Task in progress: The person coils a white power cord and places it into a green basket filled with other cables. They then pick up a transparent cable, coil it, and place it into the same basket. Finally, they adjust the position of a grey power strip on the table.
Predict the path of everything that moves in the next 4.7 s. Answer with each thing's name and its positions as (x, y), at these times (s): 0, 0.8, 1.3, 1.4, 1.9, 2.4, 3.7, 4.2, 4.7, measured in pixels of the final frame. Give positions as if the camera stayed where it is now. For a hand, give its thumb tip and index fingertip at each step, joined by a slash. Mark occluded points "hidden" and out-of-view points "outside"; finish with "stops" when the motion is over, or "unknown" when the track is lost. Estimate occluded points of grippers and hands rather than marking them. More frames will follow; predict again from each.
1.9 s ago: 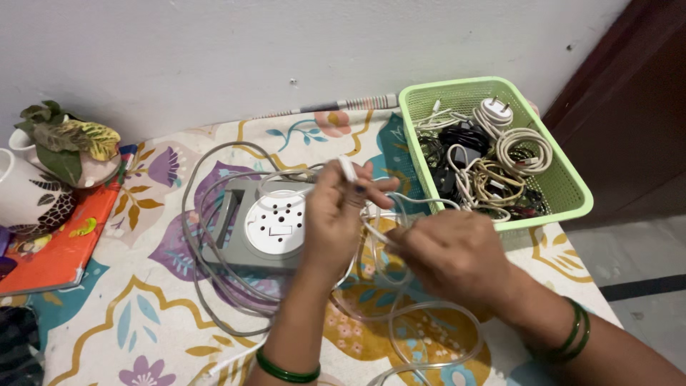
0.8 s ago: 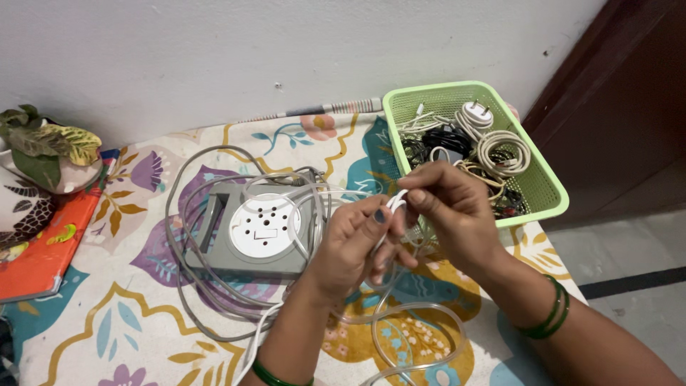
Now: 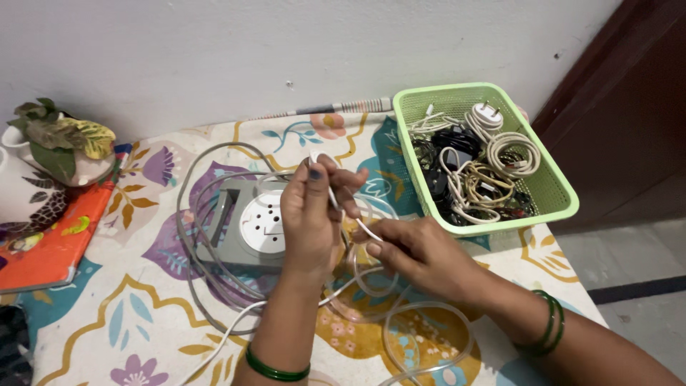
white power cord: (341, 206) (393, 208) (334, 180) (335, 179) (356, 177) (403, 201) (348, 181) (404, 211) (367, 194)
left hand: (314, 165)/(334, 167) (414, 225)/(392, 222) (366, 180)/(342, 179) (361, 172)/(341, 178) (356, 175)/(366, 183) (407, 216)/(415, 226) (364, 180)/(364, 172) (399, 214)/(409, 236) (333, 180)/(358, 186)
right hand: (372, 247)/(362, 242) (410, 203)/(415, 205) (425, 237)/(407, 269) (426, 224)/(408, 250) (433, 188)/(401, 178) (493, 140)/(486, 126) (391, 240)/(393, 230) (431, 189)/(411, 180) (393, 219)/(379, 205)

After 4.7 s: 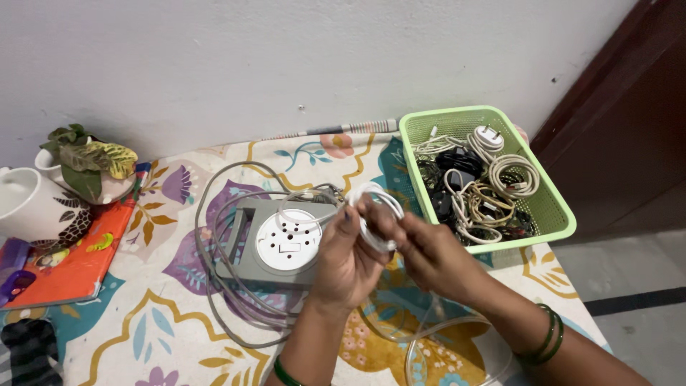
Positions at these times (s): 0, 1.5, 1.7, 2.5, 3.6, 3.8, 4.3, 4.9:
white power cord: (375, 218) (404, 253) (420, 246) (433, 250) (415, 238) (419, 238) (421, 237) (412, 238)
left hand: (344, 207)/(367, 212) (406, 235)/(418, 256) (428, 270)/(424, 257) (419, 239)/(418, 234) (425, 237)/(403, 223) (421, 240)/(406, 226) (420, 237)/(416, 236) (410, 232)/(404, 228)
right hand: (400, 240)/(385, 227) (421, 247)/(412, 242) (435, 225)/(428, 222) (435, 212)/(427, 225) (424, 240)/(412, 223) (426, 238)/(418, 220) (424, 234)/(421, 214) (424, 242)/(416, 233)

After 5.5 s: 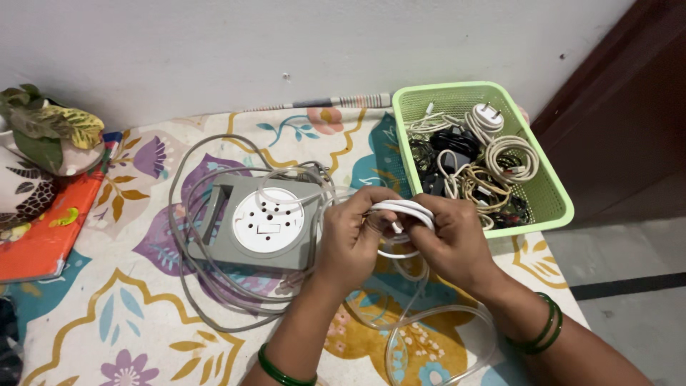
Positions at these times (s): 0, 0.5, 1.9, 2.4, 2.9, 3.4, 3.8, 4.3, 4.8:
white power cord: (402, 218) (399, 211) (389, 232) (403, 235) (382, 237) (417, 220) (386, 216) (364, 211) (389, 204)
left hand: (397, 209)/(398, 202) (390, 202)/(388, 190) (373, 197)/(380, 194) (387, 200)/(393, 198) (374, 199)/(381, 207) (412, 213)/(406, 193) (374, 196)/(375, 186) (340, 188)/(341, 180) (371, 186)/(371, 169)
right hand: (415, 226)/(399, 219) (412, 223)/(400, 212) (401, 225)/(390, 208) (403, 218)/(396, 209) (386, 234)/(380, 222) (431, 184)/(419, 187) (402, 208)/(398, 197) (394, 218)/(393, 208) (412, 201)/(412, 195)

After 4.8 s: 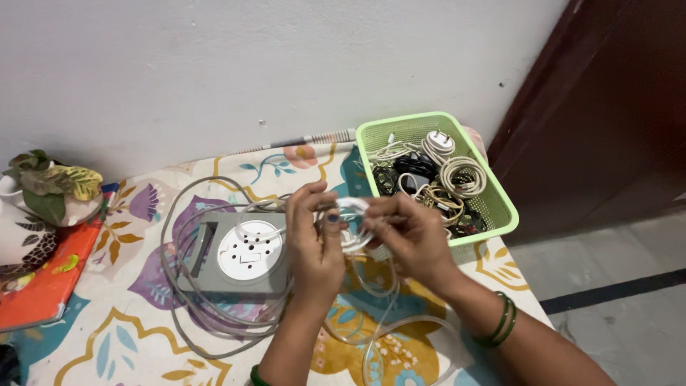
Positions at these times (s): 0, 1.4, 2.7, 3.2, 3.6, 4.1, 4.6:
white power cord: (348, 224) (419, 200) (412, 207) stops
transparent cable: (386, 322) (386, 322) (344, 283) (296, 278) (318, 293) (325, 247) (331, 267)
left hand: (332, 210)/(332, 196) (424, 224)/(402, 175) (329, 303)/(330, 278) (252, 256)/(263, 222) (288, 240)/(286, 213) (252, 254)/(260, 245) (265, 200)/(248, 204)
right hand: (373, 220)/(373, 215) (434, 218)/(426, 197) (365, 307)/(349, 280) (311, 233)/(301, 222) (309, 237)/(300, 222) (403, 187)/(388, 156) (376, 232)/(350, 221)

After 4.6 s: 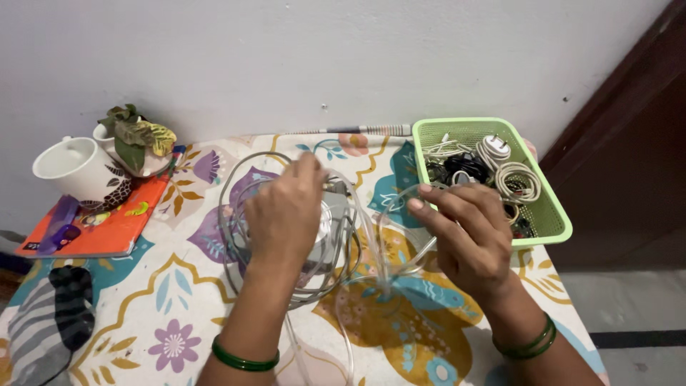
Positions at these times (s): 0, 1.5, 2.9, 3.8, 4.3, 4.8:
transparent cable: (381, 241) (388, 222) (394, 227) (421, 199) (405, 199) (376, 212)
left hand: (327, 172)/(310, 174) (367, 212)/(357, 229) (377, 227)/(373, 228) (406, 213)/(427, 224) (391, 219)/(416, 220) (352, 177)/(356, 145)
right hand: (431, 213)/(410, 197) (538, 154)/(524, 150) (515, 150)/(509, 148) (445, 186)/(441, 175) (424, 201)/(409, 176) (365, 253)/(372, 248)

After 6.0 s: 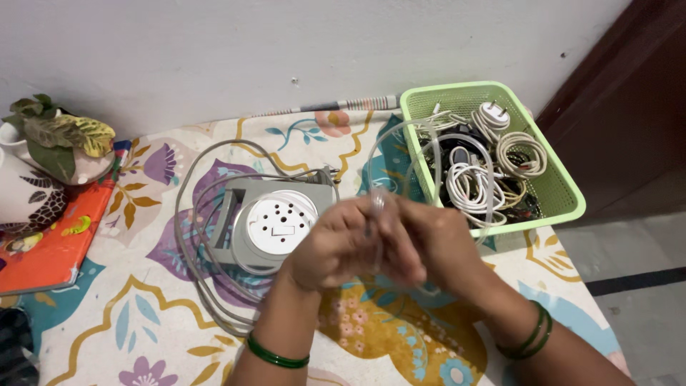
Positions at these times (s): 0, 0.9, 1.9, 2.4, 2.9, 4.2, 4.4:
transparent cable: (391, 204) (394, 224) (359, 196) (366, 196) (307, 184) (407, 239) (406, 239)
left hand: (361, 225)/(380, 230) (388, 222)/(405, 227) (356, 172)/(365, 173) (385, 196)/(385, 188) (301, 164)/(298, 152) (401, 271)/(415, 283) (396, 275)/(407, 294)
right hand: (393, 227)/(380, 195) (414, 212)/(403, 192) (396, 227)/(387, 199) (424, 205)/(406, 189) (389, 246)/(374, 237) (419, 190)/(408, 155) (397, 227)/(392, 207)

